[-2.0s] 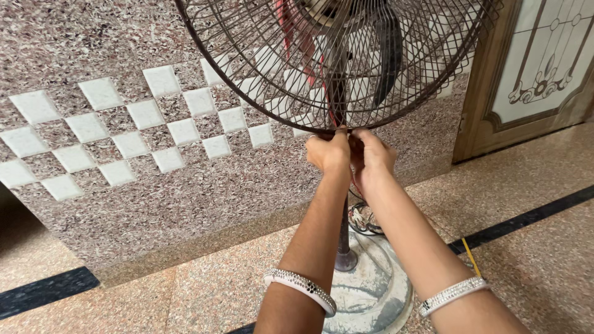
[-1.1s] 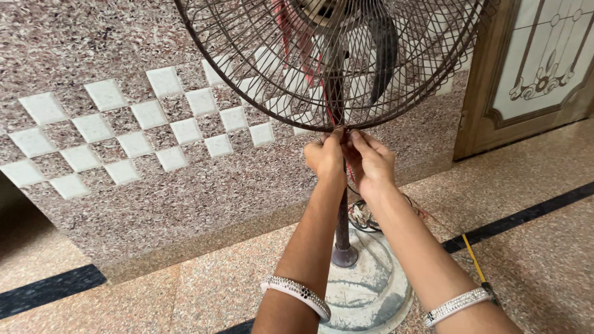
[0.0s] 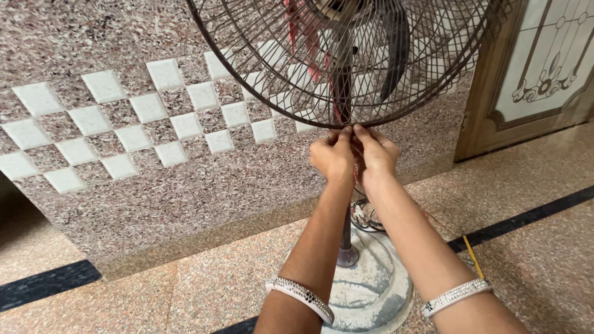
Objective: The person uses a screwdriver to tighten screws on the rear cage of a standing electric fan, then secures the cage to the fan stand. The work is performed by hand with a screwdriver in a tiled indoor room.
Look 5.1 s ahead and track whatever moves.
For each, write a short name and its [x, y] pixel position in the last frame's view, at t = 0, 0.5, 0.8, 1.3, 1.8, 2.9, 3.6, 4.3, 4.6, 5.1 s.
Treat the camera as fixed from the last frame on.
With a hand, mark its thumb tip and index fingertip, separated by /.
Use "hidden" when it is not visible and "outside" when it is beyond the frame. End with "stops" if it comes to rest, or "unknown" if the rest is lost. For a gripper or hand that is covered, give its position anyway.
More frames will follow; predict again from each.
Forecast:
left hand: [346, 130]/[346, 135] [345, 132]/[347, 133] [346, 131]/[345, 136] [348, 133]/[350, 132] [348, 131]/[352, 131] [351, 130]/[353, 133] [352, 131]/[356, 130] stops

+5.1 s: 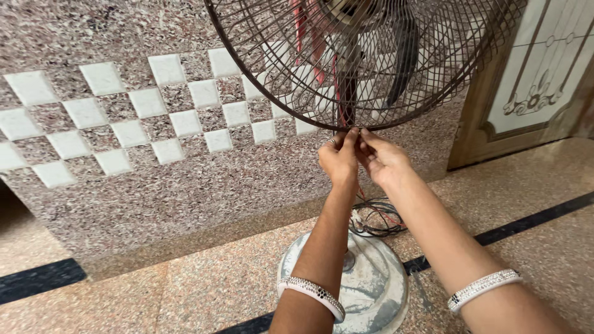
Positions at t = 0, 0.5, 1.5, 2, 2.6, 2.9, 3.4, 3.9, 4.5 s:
screwdriver with yellow shaft and green handle: [471, 266] [471, 266] [471, 266] [471, 266] [471, 266] [475, 269] [481, 264] [490, 226] [476, 197]
left hand: [352, 131]/[354, 134] [359, 142]/[357, 139] [442, 224]/[436, 222] [455, 267]/[448, 263] [456, 290]/[451, 286] [463, 287]/[459, 285] [464, 274]/[459, 272] [470, 228]/[462, 225] [438, 177]/[436, 184]
right hand: [363, 134]/[364, 133] [367, 141]/[368, 143] [451, 222]/[446, 226] [460, 261]/[455, 258] [457, 289]/[464, 286] [454, 296]/[463, 294] [462, 281]/[464, 280] [483, 252]/[476, 253] [455, 206]/[454, 205]

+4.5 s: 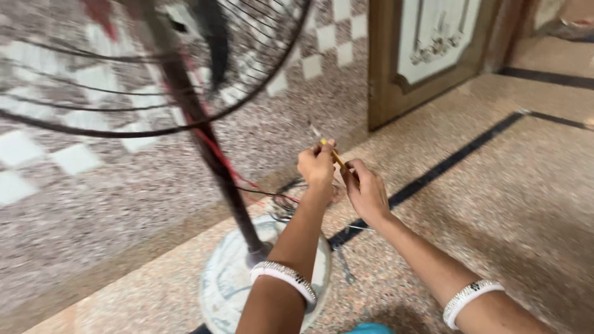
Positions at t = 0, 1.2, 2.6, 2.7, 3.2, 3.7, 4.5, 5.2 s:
screwdriver with yellow shaft and green handle: [340, 161] [336, 136] [332, 116] [331, 118] [328, 114] [327, 107] [334, 109] [330, 116]
left hand: [331, 142]/[332, 149] [213, 120]/[216, 118] [203, 116]/[206, 115] [203, 115]/[207, 115] [203, 115]/[206, 117] [203, 114]/[203, 116] [199, 124]/[196, 120] [208, 118]/[204, 119]
right hand: [345, 171]/[346, 169] [256, 124]/[238, 115] [261, 122]/[252, 114] [259, 121]/[247, 113] [256, 117]/[252, 116] [253, 115]/[251, 114] [259, 116]/[253, 113] [254, 116]/[247, 115]

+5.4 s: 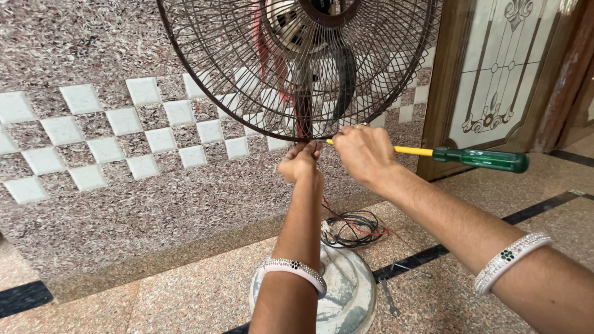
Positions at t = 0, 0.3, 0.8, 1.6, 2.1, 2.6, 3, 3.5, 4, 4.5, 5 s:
screwdriver with yellow shaft and green handle: [419, 151] [423, 151] [421, 157] [418, 156] [419, 155] [418, 157] [412, 163] [363, 183] [323, 187] stops
right hand: [356, 144]/[348, 142] [360, 146]/[348, 142] [351, 145]/[341, 142] [350, 144]/[338, 143] [350, 143]/[339, 142] [350, 146]/[337, 143] [343, 149]/[343, 147] [333, 157]/[342, 165] [313, 146]/[317, 147] [314, 146]/[318, 149] [318, 145]/[321, 145]

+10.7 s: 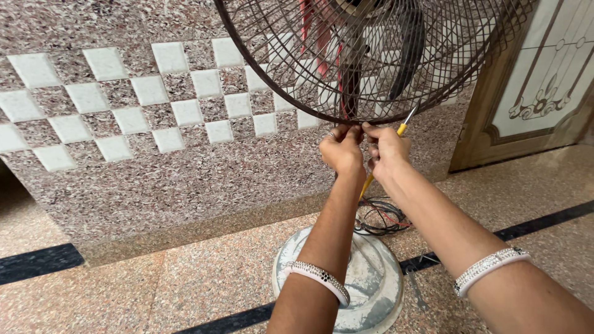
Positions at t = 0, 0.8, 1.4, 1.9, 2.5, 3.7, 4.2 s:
screwdriver with yellow shaft and green handle: [375, 171] [375, 164] [376, 160] [374, 167] [376, 165] [398, 186] [401, 167]
left hand: [355, 128]/[354, 126] [356, 130]/[354, 127] [356, 132]/[355, 127] [355, 129]/[356, 125] [353, 129]/[354, 128] [355, 136]/[356, 134] [352, 141]/[352, 139]
right hand: [366, 126]/[372, 133] [362, 125]/[371, 130] [364, 125]/[368, 128] [368, 127]/[367, 126] [367, 127]/[371, 129] [366, 145]/[372, 143] [366, 147]/[366, 144]

